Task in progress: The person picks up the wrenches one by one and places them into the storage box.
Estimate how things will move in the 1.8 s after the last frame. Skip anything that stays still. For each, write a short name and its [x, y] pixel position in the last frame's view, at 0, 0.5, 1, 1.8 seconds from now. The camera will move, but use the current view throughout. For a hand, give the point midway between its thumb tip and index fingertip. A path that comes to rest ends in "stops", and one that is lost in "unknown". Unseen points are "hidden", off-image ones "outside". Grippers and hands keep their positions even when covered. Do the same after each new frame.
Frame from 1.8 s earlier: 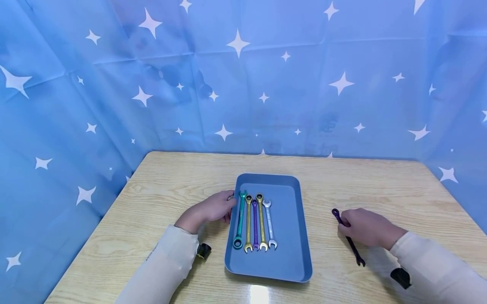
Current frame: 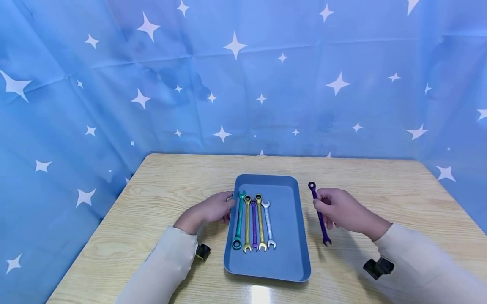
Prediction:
dark purple ratchet wrench: [320, 215] [291, 214] [279, 213] [275, 220]
right hand: [324, 207] [298, 207] [287, 209] [282, 219]

